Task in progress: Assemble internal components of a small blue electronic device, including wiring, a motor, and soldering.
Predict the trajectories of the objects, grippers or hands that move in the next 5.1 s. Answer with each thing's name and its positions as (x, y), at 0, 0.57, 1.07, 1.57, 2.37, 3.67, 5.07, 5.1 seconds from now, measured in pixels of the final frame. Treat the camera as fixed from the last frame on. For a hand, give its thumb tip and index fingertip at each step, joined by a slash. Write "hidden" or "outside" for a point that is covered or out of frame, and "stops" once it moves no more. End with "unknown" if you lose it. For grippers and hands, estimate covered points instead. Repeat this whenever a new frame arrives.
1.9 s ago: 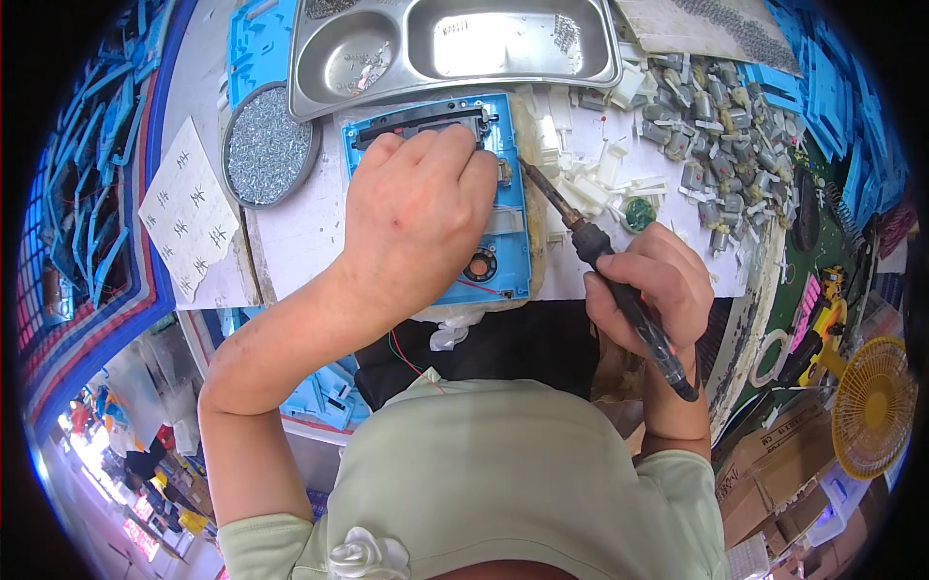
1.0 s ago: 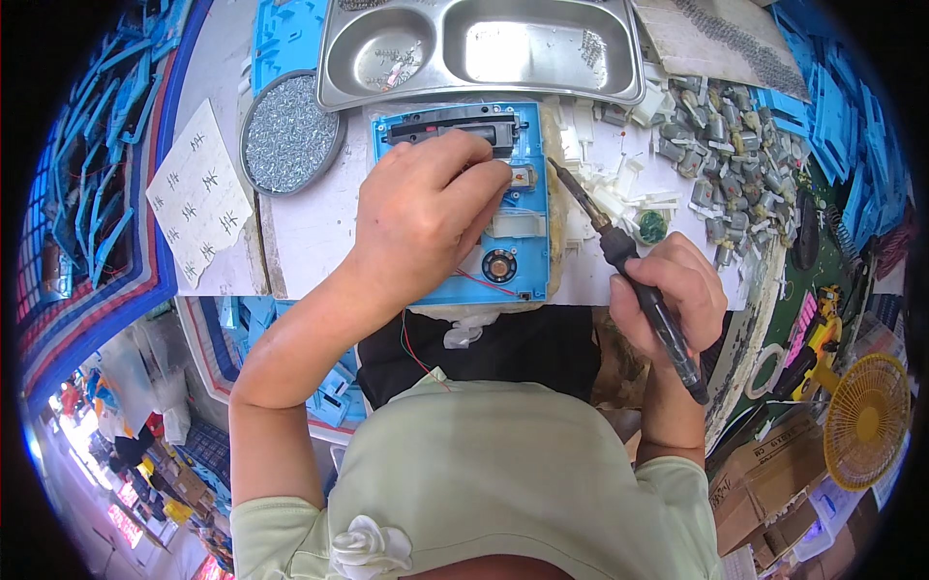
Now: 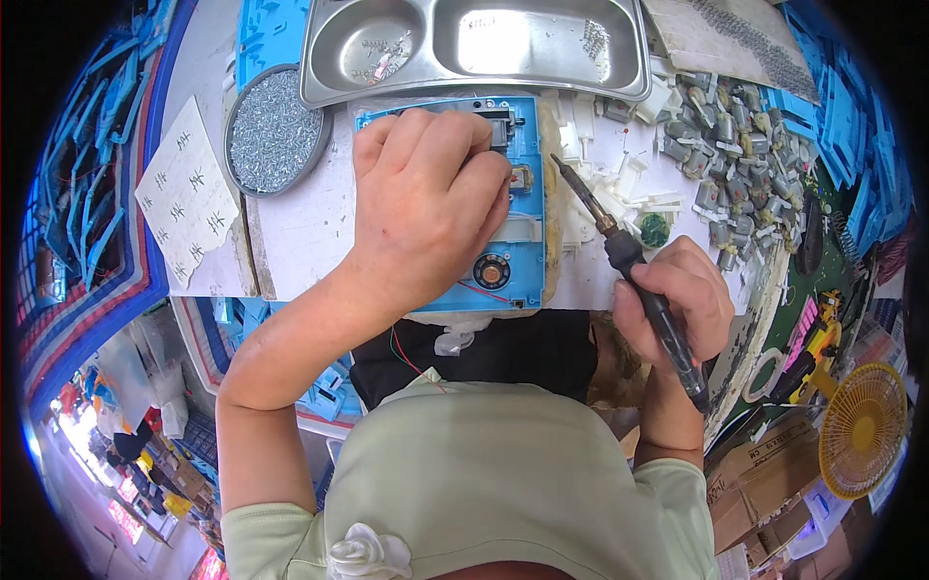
black soldering iron: (633, 270) (616, 277) (612, 276) (624, 275) (623, 274) (643, 269) (542, 130) (541, 129)
thin red wire: (393, 154) (393, 154) (393, 154) (393, 154) (393, 154) (393, 154) (466, 164) (464, 164)
right hand: (613, 275)/(641, 265) (599, 282)/(622, 272) (593, 280)/(615, 270) (602, 281)/(628, 270) (601, 281)/(628, 270) (622, 274)/(655, 267) (499, 168)/(501, 92) (499, 168)/(500, 92)

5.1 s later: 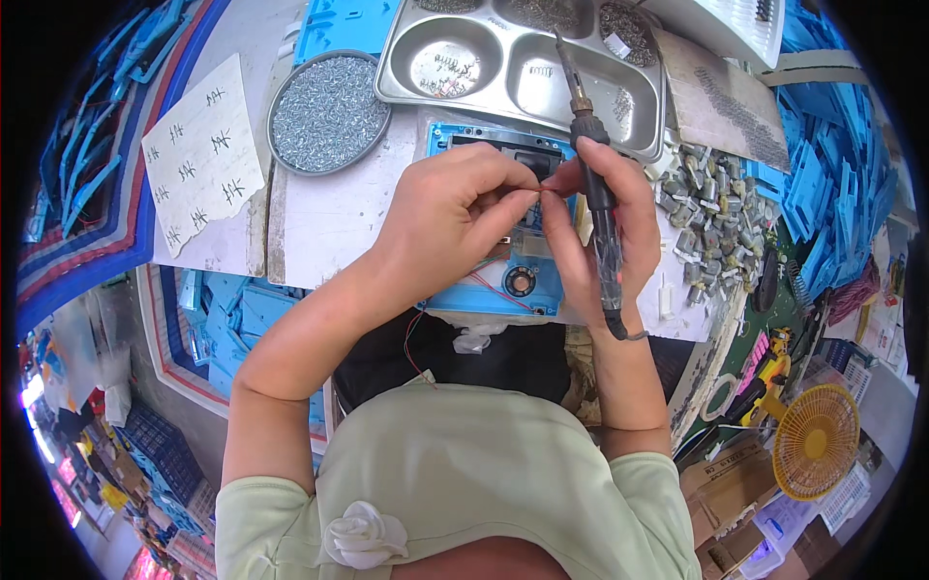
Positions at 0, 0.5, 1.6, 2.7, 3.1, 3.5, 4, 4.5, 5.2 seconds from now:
black soldering iron: (595, 174) (632, 249) (591, 271) (599, 257) (604, 259) (622, 276) (661, 289) (642, 259) (661, 288)
thin red wire: (539, 187) (511, 180) (512, 178) (505, 182) (506, 180) (503, 178) hidden hidden (495, 177)
left hand: (523, 198)/(523, 191) (497, 194)/(485, 187) (498, 188)/(490, 182) (495, 186)/(485, 183) (497, 187)/(485, 183) (496, 185)/(483, 183) (532, 247)/(540, 231) (539, 240)/(544, 231) (523, 248)/(530, 238)
right hand: (547, 196)/(580, 140) (595, 257)/(632, 229) (572, 273)/(584, 259) (581, 259)/(594, 237) (587, 265)/(605, 241) (604, 282)/(627, 258) (645, 301)/(672, 277) (622, 265)/(651, 237) (637, 301)/(666, 271)

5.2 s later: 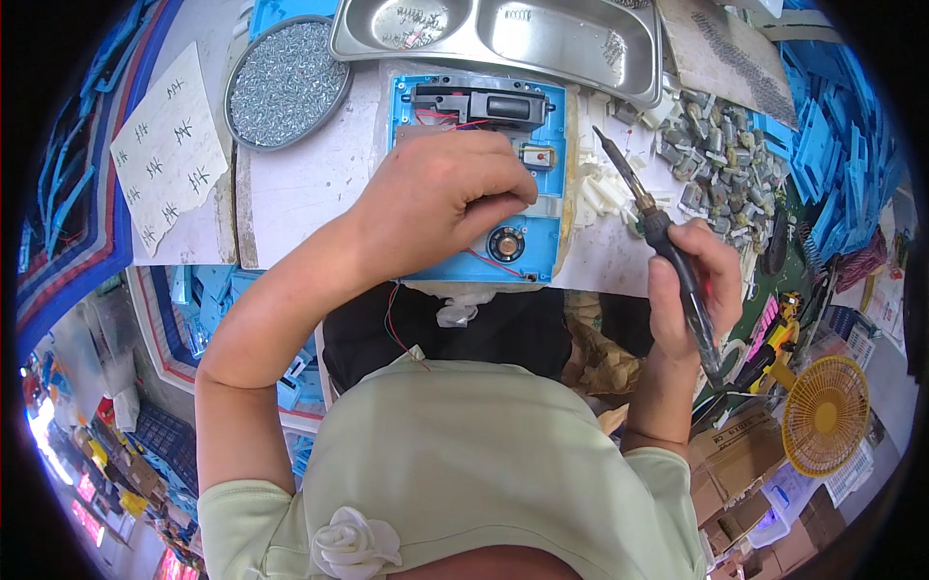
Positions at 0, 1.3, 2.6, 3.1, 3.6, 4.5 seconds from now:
black soldering iron: (668, 249) (626, 296) (614, 297) (627, 313) (681, 323) (827, 350)
left hand: (508, 207)/(514, 195) (490, 226)/(500, 217) (498, 234)/(508, 226) (497, 232)/(507, 223) (477, 228)/(500, 211) (417, 215)/(446, 191)
right hand: (642, 263)/(673, 230) (626, 310)/(640, 275) (601, 312)/(613, 282) (616, 317)/(635, 288) (665, 322)/(683, 293) (820, 345)/(820, 341)

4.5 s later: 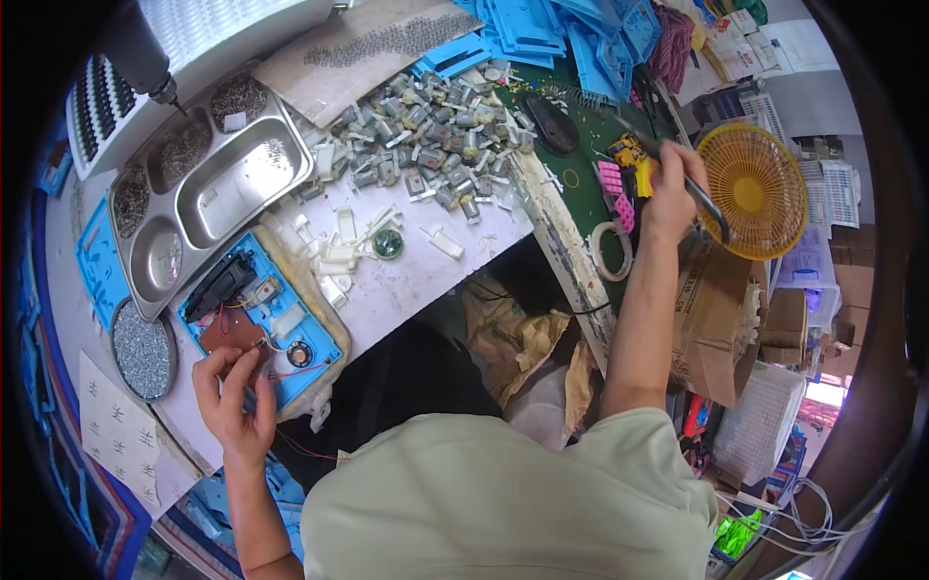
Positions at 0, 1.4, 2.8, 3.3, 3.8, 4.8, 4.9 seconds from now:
black soldering iron: (653, 151) (567, 104) stops
blue plastic back cover: hidden hidden hidden outside (178, 267) (258, 321) (258, 320)
left hand: (255, 376)/(249, 351) (274, 328)/(263, 299) (251, 299)/(227, 297) (256, 297)/(229, 292) (177, 364)/(150, 307) (254, 375)/(205, 344) (258, 384)/(213, 354)
right hand: (670, 150)/(668, 147) (287, 271)/(304, 262) outside outside (331, 196)/(299, 166) (329, 331)/(298, 280) (332, 332)/(298, 280)

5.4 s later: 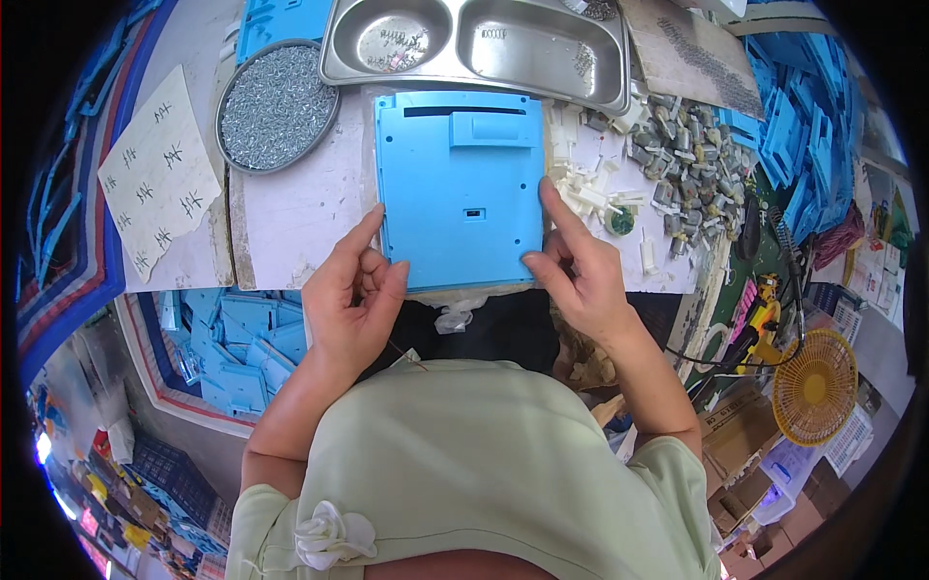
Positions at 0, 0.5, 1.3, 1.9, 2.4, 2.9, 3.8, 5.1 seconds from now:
left hand: (400, 268)/(378, 208) (389, 267)/(380, 207) (412, 258)/(450, 209) (417, 288)/(432, 210) (390, 258)/(367, 181) (373, 212)/(368, 154) (404, 297)/(380, 274) (293, 116)/(279, 126)
right hand: (523, 260)/(541, 182) (523, 253)/(534, 174) (529, 154)/(538, 154) (540, 188)/(528, 157) (539, 231)/(540, 207) (537, 231)/(553, 202) (428, 282)/(392, 251) (312, 77)/(311, 65)

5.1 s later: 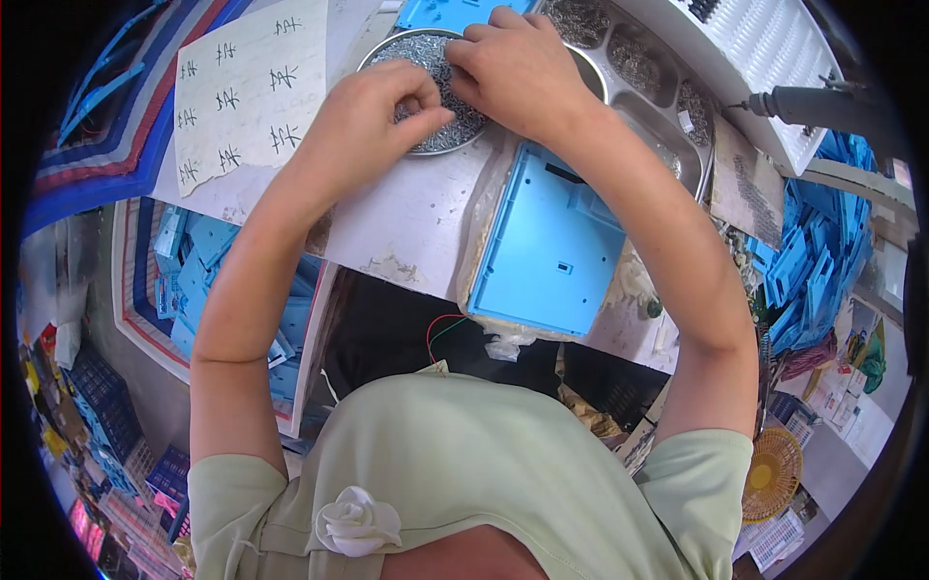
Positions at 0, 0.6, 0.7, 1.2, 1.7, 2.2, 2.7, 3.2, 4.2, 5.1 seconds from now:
gray electric screwdriver: (820, 106) (820, 106) (820, 106) (820, 106) (820, 106) (820, 106) (820, 106) hidden hidden (779, 408)
left hand: (444, 111)/(422, 112) (518, 169)/(500, 162) (522, 172)/(504, 163) (500, 166)/(480, 148) (418, 85)/(395, 86) (405, 70)/(393, 62) (401, 61)/(393, 57) (563, 295)/(575, 290) (420, 93)/(403, 88) (571, 303)/(565, 289)
right hand: (463, 82)/(465, 69) (634, 188)/(637, 186) (633, 186)/(635, 180) (456, 81)/(462, 76) (576, 128)/(592, 118) (558, 181)/(580, 177) (441, 59)/(458, 60) (646, 268)/(644, 272) (740, 220)/(749, 199) (772, 427)/(807, 373)

